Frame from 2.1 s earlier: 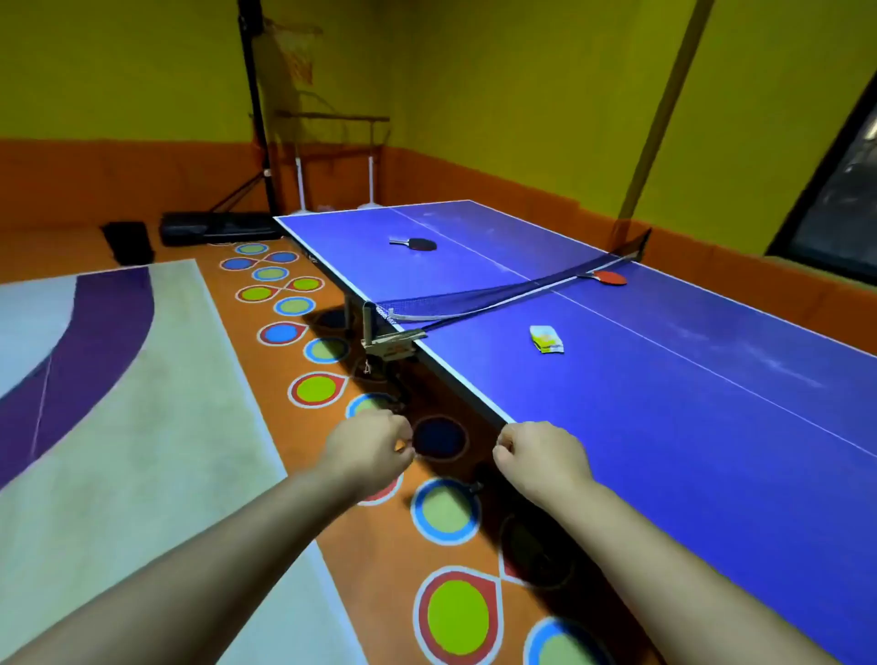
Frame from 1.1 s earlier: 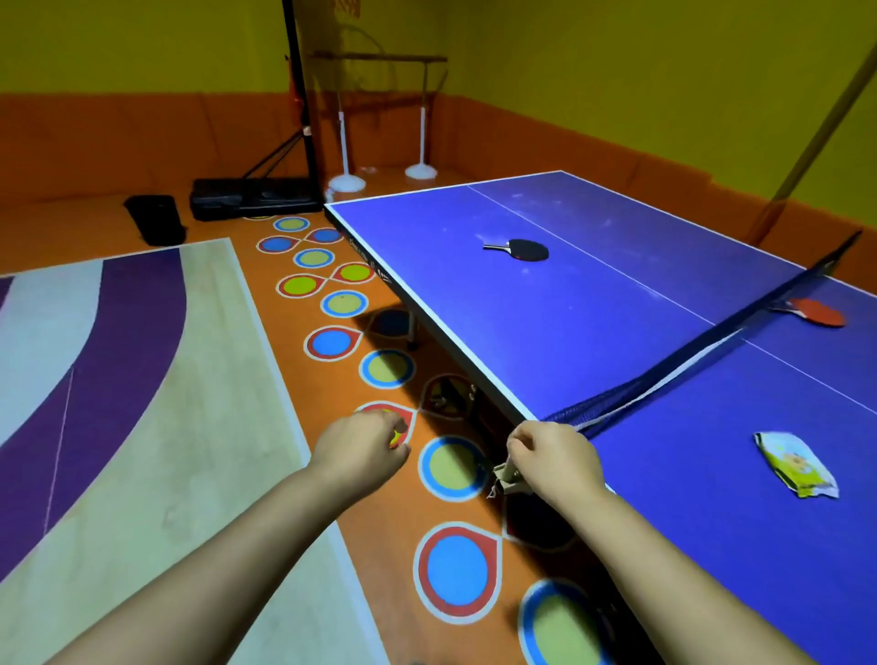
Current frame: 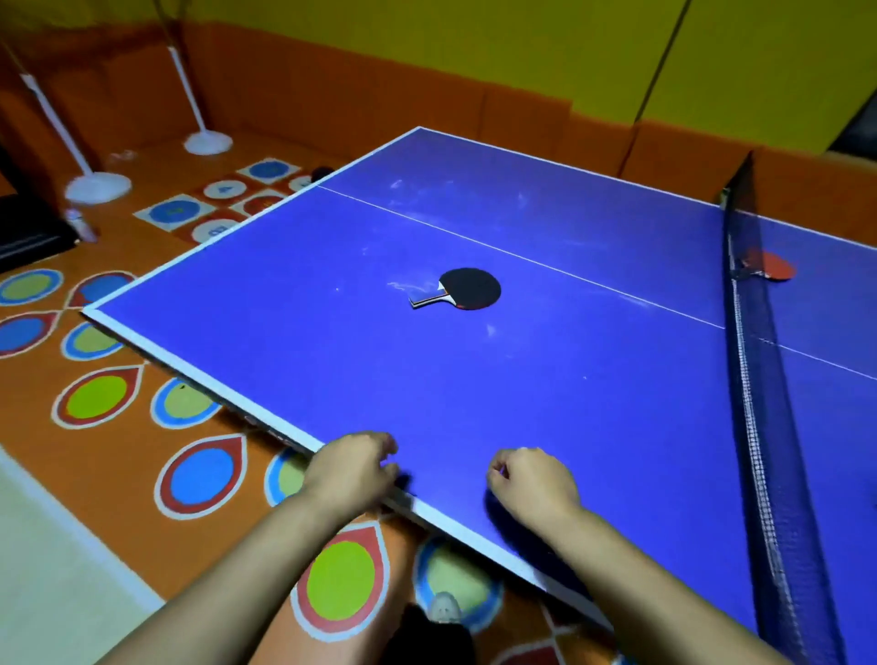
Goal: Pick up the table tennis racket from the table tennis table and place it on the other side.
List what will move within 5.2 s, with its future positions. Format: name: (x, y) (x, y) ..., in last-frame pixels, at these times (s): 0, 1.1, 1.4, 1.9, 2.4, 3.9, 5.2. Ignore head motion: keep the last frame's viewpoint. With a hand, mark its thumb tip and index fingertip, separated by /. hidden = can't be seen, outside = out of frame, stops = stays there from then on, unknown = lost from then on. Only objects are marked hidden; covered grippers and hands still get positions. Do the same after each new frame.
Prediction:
red and black table tennis racket: (466, 289) (463, 290) (483, 293) (671, 443) outside outside outside
left hand: (397, 455)/(399, 436) (421, 300)/(420, 292) (438, 306)/(437, 298) (604, 426)/(591, 409) outside outside outside
right hand: (495, 465)/(489, 466) (483, 318)/(488, 331) (495, 337)/(496, 348) (631, 485)/(619, 498) outside unknown

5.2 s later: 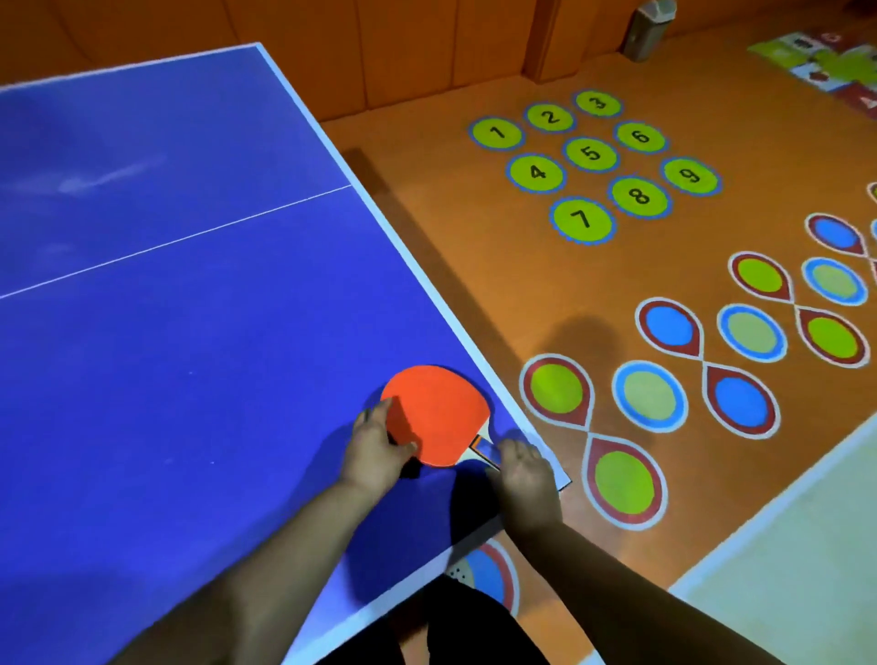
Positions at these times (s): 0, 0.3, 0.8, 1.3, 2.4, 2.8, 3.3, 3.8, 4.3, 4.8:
white and green wipes packet: outside outside outside outside outside outside outside outside (378, 489) (425, 338)
left hand: (413, 449)/(387, 401) (428, 451)/(415, 408) (373, 483)/(362, 449) outside outside outside outside outside (354, 507)/(350, 476) (388, 345)/(404, 319)
right hand: (488, 489)/(501, 473) (523, 485)/(517, 464) (472, 489)/(470, 458) outside/(47, 663) outside outside outside outside (486, 590)/(478, 576) (528, 417)/(517, 417)

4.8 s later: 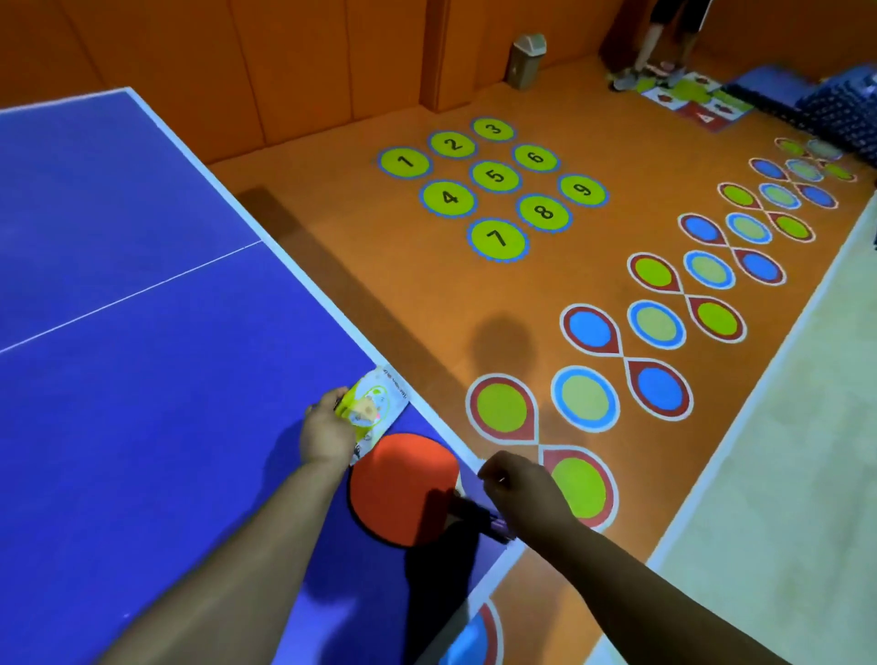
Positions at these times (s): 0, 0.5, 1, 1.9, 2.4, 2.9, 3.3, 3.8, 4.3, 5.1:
left hand: (331, 424)/(344, 389) (349, 406)/(342, 384) (474, 318)/(478, 312) (355, 123)/(356, 125) (282, 39)/(279, 43) (176, 5)/(174, 11) outside outside outside outside
right hand: (493, 478)/(481, 479) (475, 399)/(465, 405) (534, 291)/(533, 297) (406, 101)/(402, 113) (317, 24)/(321, 35) outside/(217, 6) outside outside outside outside

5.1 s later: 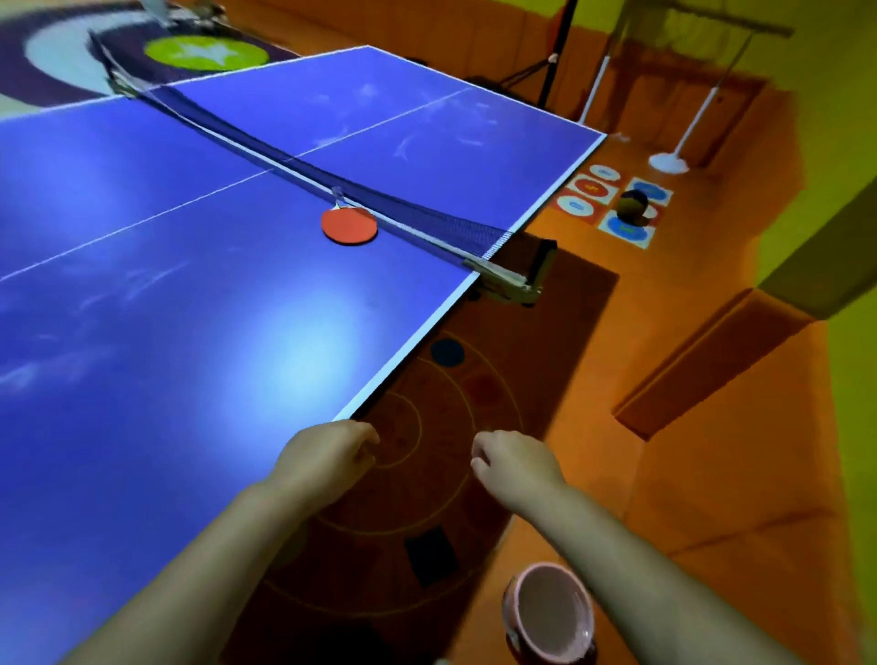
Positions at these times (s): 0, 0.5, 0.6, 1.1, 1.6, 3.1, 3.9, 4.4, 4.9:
red table tennis racket: (348, 224) (348, 224) (348, 224) (348, 224) (344, 229) (190, 509) outside hidden hidden
left hand: (371, 447)/(381, 432) (326, 300)/(328, 295) (319, 272)/(320, 268) (295, 208)/(294, 212) (304, 198)/(300, 202) (188, 549)/(122, 589) unknown
right hand: (473, 447)/(473, 451) (411, 300)/(414, 305) (402, 277)/(402, 282) (356, 194)/(354, 202) (335, 185)/(328, 187) (231, 412)/(229, 409) outside unknown

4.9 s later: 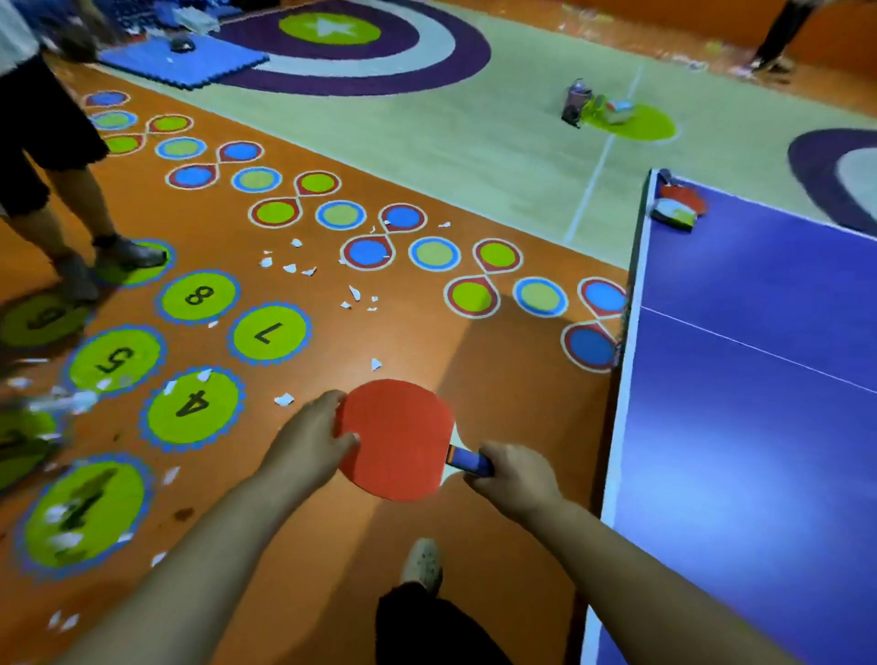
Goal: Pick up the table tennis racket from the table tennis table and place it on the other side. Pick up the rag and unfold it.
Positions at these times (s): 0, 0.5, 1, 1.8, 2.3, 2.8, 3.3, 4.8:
red table tennis racket: (401, 440) (488, 276) (550, 198) (662, 129) (712, 118) (709, 148) (700, 156) (707, 131)
left hand: (358, 438)/(349, 400) (456, 265)/(457, 243) (528, 192)/(528, 178) (639, 133)/(644, 131) (705, 121)/(709, 119) (677, 166)/(679, 167) (666, 173)/(670, 174) (728, 182)/(730, 188)
right hand: (470, 471)/(488, 472) (526, 322)/(540, 320) (571, 242)/(587, 243) (654, 176)/(661, 183) (725, 142)/(727, 141) (709, 193)/(707, 189) (693, 196)/(701, 202) (676, 210)/(697, 206)

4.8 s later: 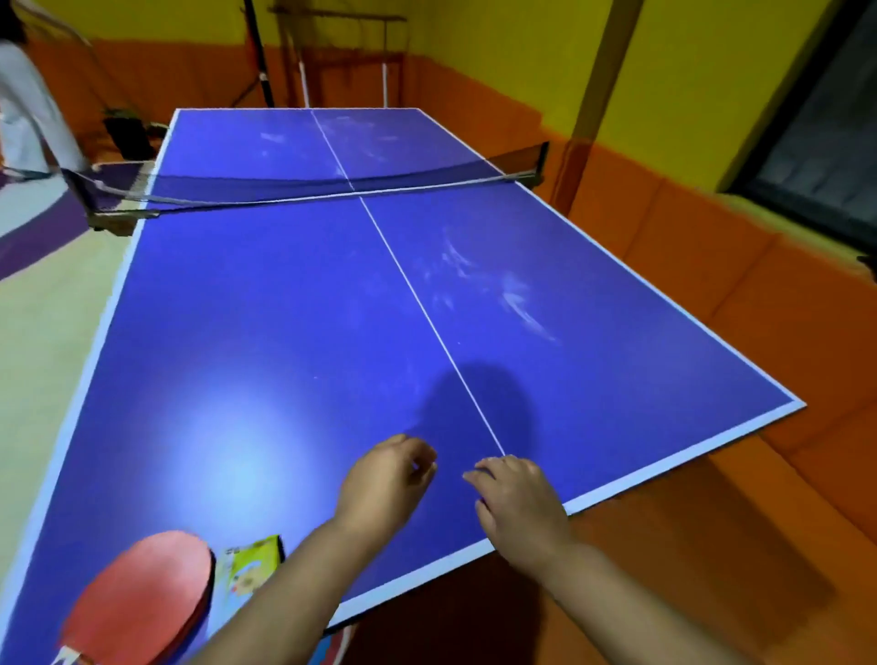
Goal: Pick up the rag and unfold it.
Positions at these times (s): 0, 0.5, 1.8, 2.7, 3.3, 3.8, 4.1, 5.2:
dark rag: (870, 263) (870, 263) (870, 263) (870, 263) outside outside outside (784, 252)
left hand: (435, 456)/(436, 451) (712, 433)/(708, 433) outside outside outside outside outside (822, 237)/(815, 236)
right hand: (479, 525)/(467, 491) (778, 477)/(762, 457) outside outside outside outside outside (818, 208)/(823, 209)

